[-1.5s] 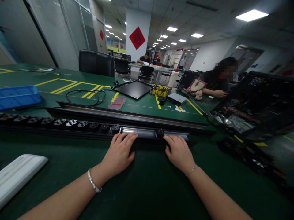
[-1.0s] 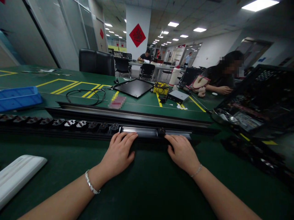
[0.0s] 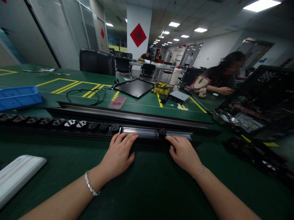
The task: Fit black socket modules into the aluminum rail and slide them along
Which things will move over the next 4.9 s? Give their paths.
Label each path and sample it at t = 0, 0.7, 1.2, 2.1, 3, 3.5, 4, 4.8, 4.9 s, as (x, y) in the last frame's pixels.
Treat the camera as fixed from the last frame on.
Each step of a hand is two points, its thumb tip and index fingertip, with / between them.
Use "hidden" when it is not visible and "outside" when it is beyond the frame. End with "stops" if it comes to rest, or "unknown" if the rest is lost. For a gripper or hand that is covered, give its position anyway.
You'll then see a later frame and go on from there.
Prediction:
black socket module: (163, 133) (165, 133) (165, 133) (169, 133) (171, 133) (172, 133) (174, 133) stops
right hand: (173, 146)/(165, 138) (174, 145)/(167, 138) (175, 146)/(168, 138) (176, 144)/(171, 139) (178, 143)/(173, 140) (179, 143)/(174, 140) (182, 143)/(176, 141) (183, 142)/(178, 141) (184, 142)/(179, 141)

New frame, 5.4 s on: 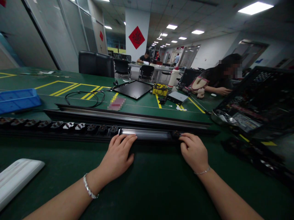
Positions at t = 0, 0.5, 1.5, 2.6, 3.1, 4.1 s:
black socket module: (176, 134) (176, 134) (178, 134) (180, 135) (182, 135) (184, 135)
right hand: (184, 142)/(178, 139) (181, 144)/(171, 132) (182, 143)/(175, 134) (181, 146)/(173, 137) (182, 146)/(174, 137) (182, 146)/(177, 137)

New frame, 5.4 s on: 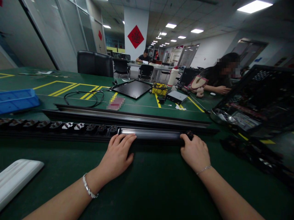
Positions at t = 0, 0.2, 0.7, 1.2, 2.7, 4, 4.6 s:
black socket module: (190, 135) (190, 135) (191, 135) (192, 135) (194, 135) (199, 135) (202, 135)
right hand: (185, 145)/(182, 137) (185, 145)/(182, 137) (186, 145)/(182, 137) (187, 145)/(184, 137) (187, 145)/(185, 136) (192, 144)/(189, 137) (195, 145)/(192, 137)

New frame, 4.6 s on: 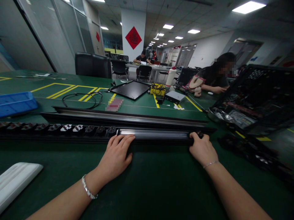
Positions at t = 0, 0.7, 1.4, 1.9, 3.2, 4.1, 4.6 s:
black socket module: (200, 134) (219, 137) hidden hidden hidden hidden hidden
black socket module: (112, 130) (112, 130) (112, 130) (114, 129) (116, 130) (119, 130) (121, 130)
left hand: (129, 152)/(136, 137) (129, 152)/(136, 137) (129, 152)/(136, 137) (124, 143)/(121, 128) (122, 144)/(117, 128) (122, 145)/(120, 130) (123, 146)/(125, 134)
right hand: (193, 144)/(190, 137) (205, 141)/(208, 137) (174, 142)/(174, 128) (169, 150)/(162, 136) stops

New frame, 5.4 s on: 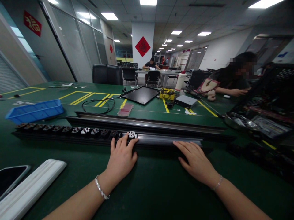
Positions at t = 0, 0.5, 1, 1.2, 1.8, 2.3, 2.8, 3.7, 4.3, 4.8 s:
black socket module: (132, 134) (132, 134) (133, 135) (133, 135) (136, 135) (136, 135) (138, 135) (139, 136) stops

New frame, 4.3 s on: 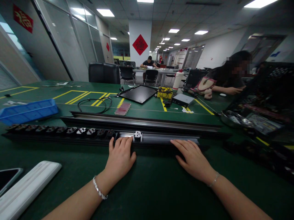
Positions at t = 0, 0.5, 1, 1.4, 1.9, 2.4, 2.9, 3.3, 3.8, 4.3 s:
right hand: (179, 155)/(171, 141) (179, 155)/(170, 141) (179, 155)/(171, 141) (179, 155)/(171, 141) (179, 155)/(171, 141) (179, 155)/(171, 141) (179, 155)/(171, 141) (179, 155)/(171, 141) (173, 153)/(166, 141) (154, 150)/(146, 141)

